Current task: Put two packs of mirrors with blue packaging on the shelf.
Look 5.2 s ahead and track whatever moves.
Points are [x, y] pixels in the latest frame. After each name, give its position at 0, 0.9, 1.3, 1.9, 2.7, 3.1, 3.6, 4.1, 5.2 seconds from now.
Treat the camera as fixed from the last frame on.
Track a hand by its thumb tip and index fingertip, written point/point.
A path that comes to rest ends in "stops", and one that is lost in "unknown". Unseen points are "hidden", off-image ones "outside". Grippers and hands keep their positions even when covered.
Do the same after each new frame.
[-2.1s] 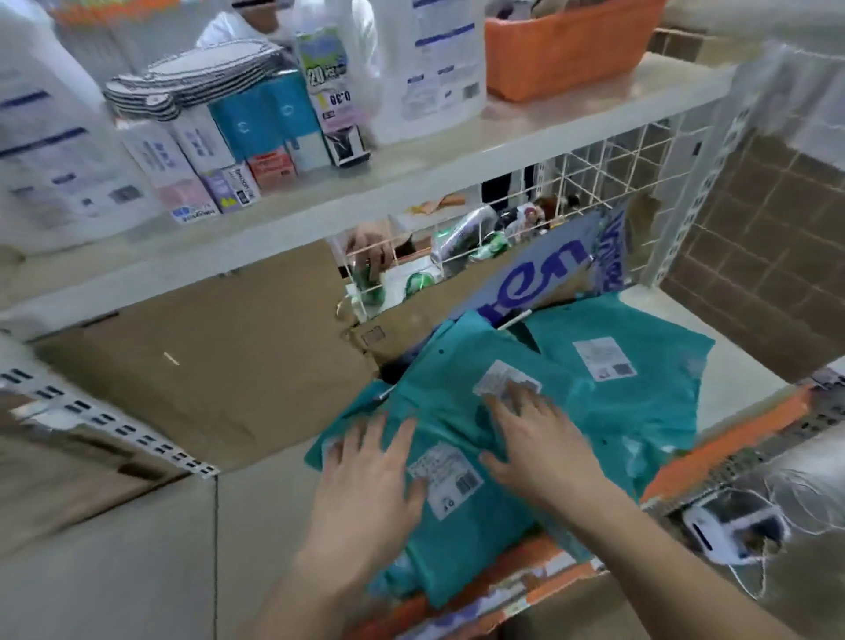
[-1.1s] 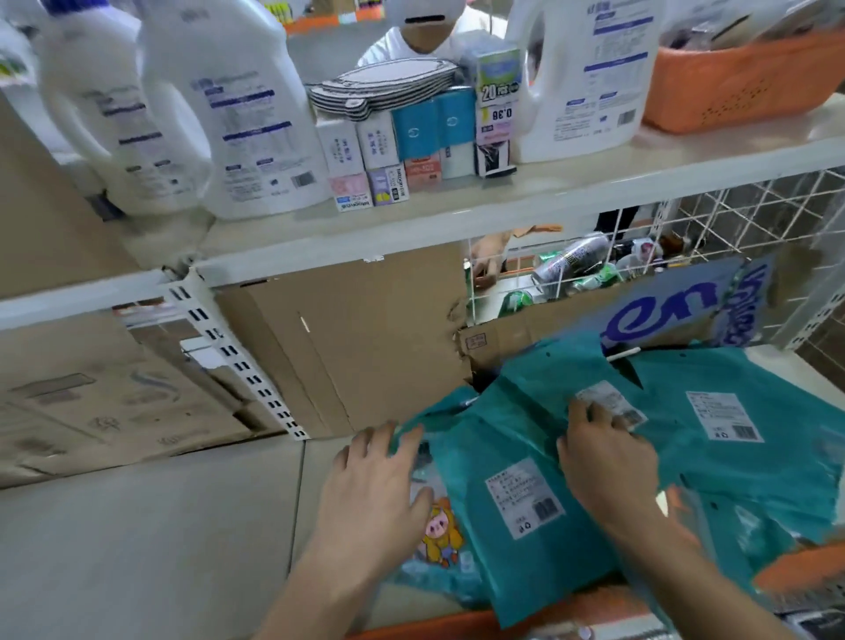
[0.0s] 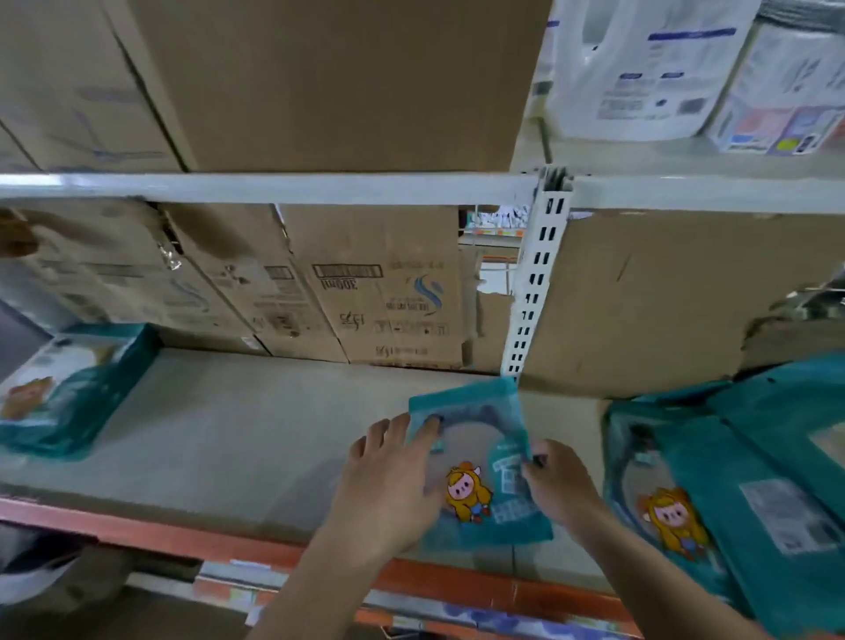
teal pack with grey mirror: [475, 465] [474, 466] [474, 466] [474, 466] [474, 466] [474, 466] [467, 468] [472, 477] [425, 480]
teal pack with yellow mirror: [805, 429] outside outside outside [616, 476] [629, 470] [614, 467] [583, 464] [477, 479]
left hand: [445, 466]/[439, 402] [732, 489]/[717, 418] [730, 493]/[711, 420] [600, 462]/[588, 393] [485, 486]/[477, 435] [501, 489]/[487, 438] [478, 469]/[427, 425] [471, 483]/[465, 472] [403, 472]/[400, 451]
right hand: [529, 464]/[525, 478] [793, 496]/outside [796, 539]/[830, 490] [776, 454]/[761, 433] [625, 487]/[642, 467] [612, 483]/[649, 451] [592, 476]/[638, 445] [570, 480]/[612, 448] [502, 467]/[549, 478]

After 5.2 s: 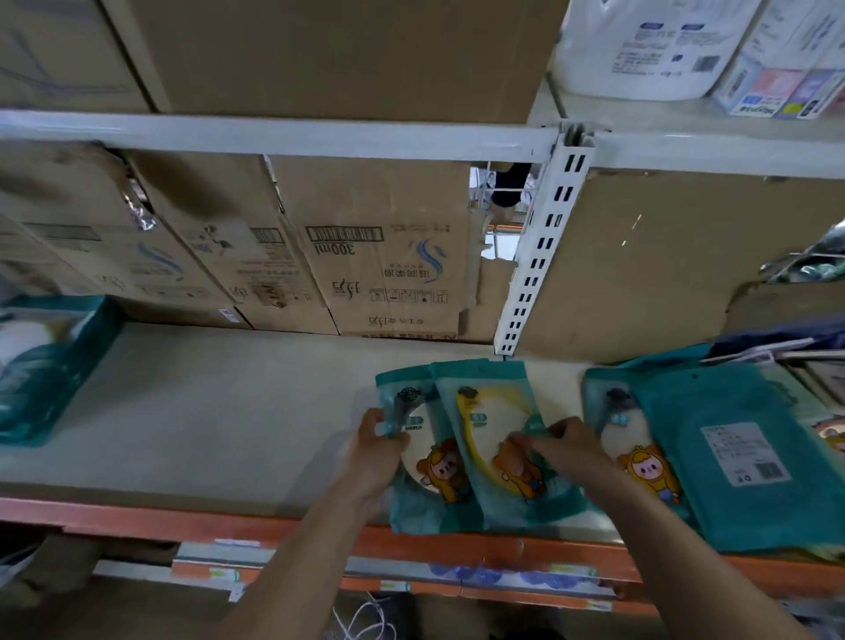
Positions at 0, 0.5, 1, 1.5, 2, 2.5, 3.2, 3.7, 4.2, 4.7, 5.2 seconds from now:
teal pack with grey mirror: [425, 449] [428, 449] [455, 409] [492, 416] [446, 420] [297, 483] outside outside outside outside [20, 364]
teal pack with yellow mirror: [502, 442] [515, 450] [611, 414] [733, 442] [712, 446] [530, 437] [73, 463] [62, 376] [86, 344] [53, 380] [57, 390]
left hand: [403, 441]/[399, 421] [407, 442]/[403, 420] [439, 396]/[442, 387] [452, 397]/[454, 379] [400, 407]/[406, 385] [226, 492]/[240, 469] outside outside outside outside outside
right hand: [505, 431]/[547, 440] [523, 445]/[533, 453] [668, 399]/[647, 411] [805, 433]/[763, 420] [783, 438]/[755, 419] [577, 428]/[565, 409] [81, 454]/[122, 430] [65, 361]/[102, 350] [95, 335]/[118, 329] [52, 372]/[89, 365] [54, 381]/[91, 374]

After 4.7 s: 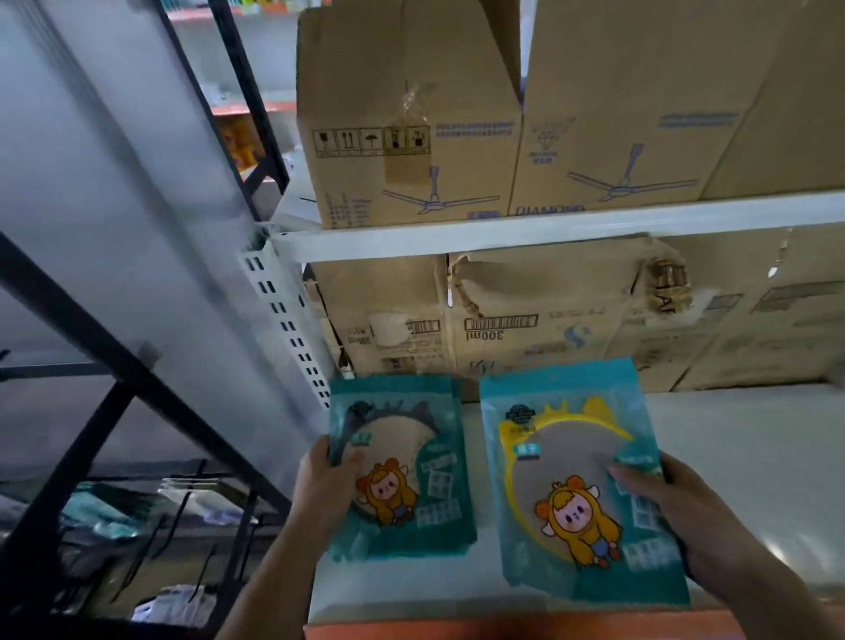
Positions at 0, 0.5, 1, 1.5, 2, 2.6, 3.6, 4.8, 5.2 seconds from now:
teal pack with grey mirror: [400, 465] [404, 466] [405, 467] [404, 467] [377, 472] hidden hidden hidden hidden
teal pack with yellow mirror: [578, 482] [587, 492] [583, 491] [583, 497] [503, 450] [404, 459] [397, 465] [430, 589] [430, 589]
left hand: [356, 457]/[358, 451] [363, 455]/[352, 432] [365, 454]/[356, 434] [361, 448]/[345, 430] [330, 463]/[321, 443] [326, 495]/[319, 470] [332, 510]/[340, 466] outside outside
right hand: [607, 473]/[597, 460] [614, 483]/[605, 470] [611, 484]/[603, 471] [611, 487]/[604, 479] [522, 437]/[520, 427] [420, 442]/[424, 444] [421, 445]/[460, 448] outside outside

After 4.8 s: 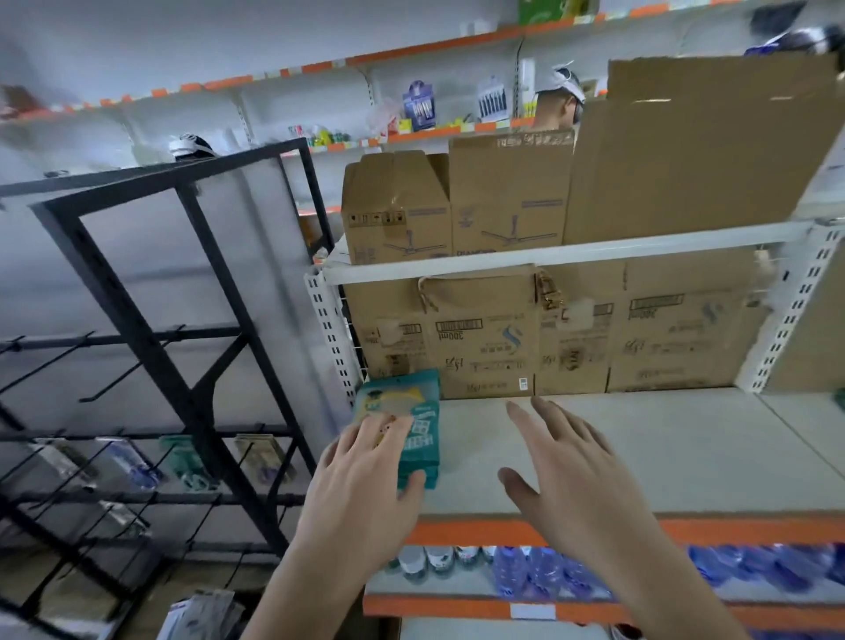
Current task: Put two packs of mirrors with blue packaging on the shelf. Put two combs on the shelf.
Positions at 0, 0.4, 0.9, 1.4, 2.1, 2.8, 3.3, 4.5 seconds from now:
left hand: [423, 459]/[410, 396] [411, 474]/[400, 410] [527, 509]/[532, 445] outside outside outside outside outside
right hand: [500, 460]/[511, 388] [486, 487]/[498, 409] [613, 579]/[636, 509] outside outside outside outside outside

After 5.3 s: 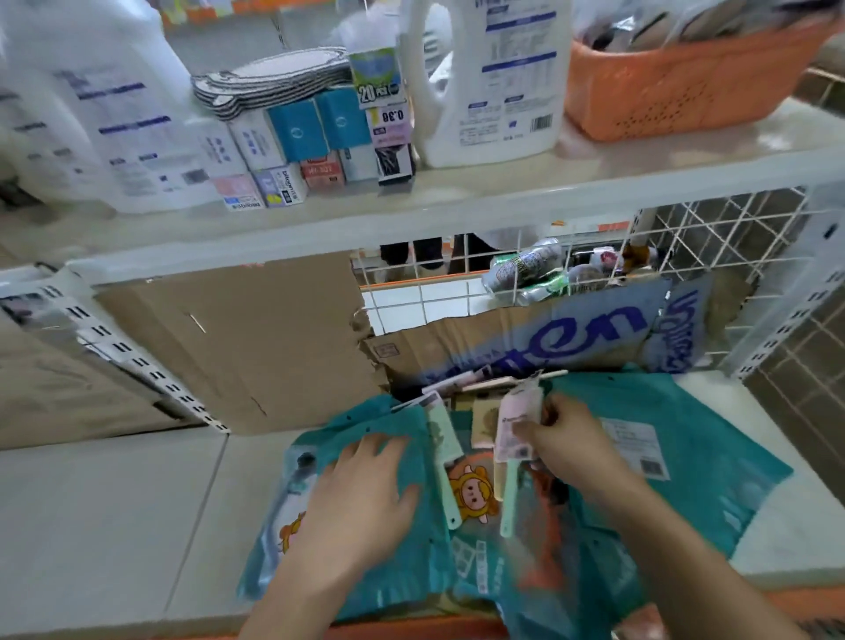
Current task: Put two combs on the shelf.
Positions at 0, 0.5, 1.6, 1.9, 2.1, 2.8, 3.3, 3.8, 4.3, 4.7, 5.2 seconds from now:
green comb in card sleeve: [516, 435] [326, 478] [218, 507] [208, 528] [208, 528] [208, 528] [208, 528] [228, 526] [245, 528] [231, 525] [141, 409]
beige comb in card sleeve: [486, 425] [486, 425] [486, 425] [486, 425] [486, 425] [497, 428] [463, 419] [249, 479] [262, 486] [276, 469] [250, 373]
left hand: [416, 475]/[409, 425] [216, 526]/[220, 474] [166, 548]/[179, 500] [284, 512]/[298, 457] [351, 490]/[363, 436] [379, 488]/[376, 438] [304, 501]/[309, 451] [180, 512]/[179, 492] [217, 514]/[176, 505] [207, 519]/[181, 482] [77, 409]/[77, 391]
right hand: [518, 425]/[525, 424] [286, 473]/[310, 473] [198, 537]/[215, 531] [367, 478]/[372, 474] [487, 463]/[500, 461] [480, 416]/[516, 430] [456, 410]/[478, 410] [247, 480]/[270, 472] [258, 483]/[278, 469] [273, 467]/[294, 457] [237, 380]/[260, 366]

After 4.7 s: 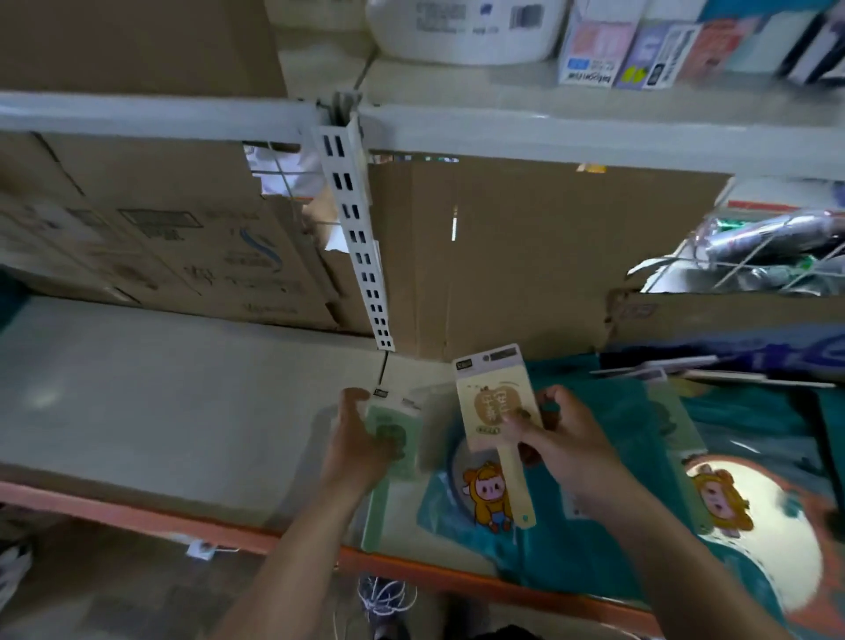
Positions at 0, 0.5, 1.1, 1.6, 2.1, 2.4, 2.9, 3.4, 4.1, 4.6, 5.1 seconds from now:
green comb in card sleeve: [391, 446] [394, 318] [254, 369] outside outside outside [42, 333] [118, 343] [90, 336] hidden hidden
beige comb in card sleeve: [499, 416] [594, 315] [436, 349] [61, 414] [53, 367] [42, 314] [71, 320] [129, 376] [86, 334] [69, 330] [88, 334]
left hand: [395, 443]/[371, 398] [395, 314]/[386, 289] [198, 388]/[206, 353] outside outside outside outside [65, 325]/[64, 323] [12, 326]/[18, 318] outside outside
right hand: [503, 414]/[521, 407] [610, 327]/[609, 310] [441, 365]/[444, 344] [15, 437]/[38, 415] [15, 373]/[29, 361] [9, 315]/[22, 307] [37, 316]/[53, 308] [103, 374]/[118, 369] [67, 327]/[75, 323] [47, 328]/[53, 323] [74, 323]/[83, 339]

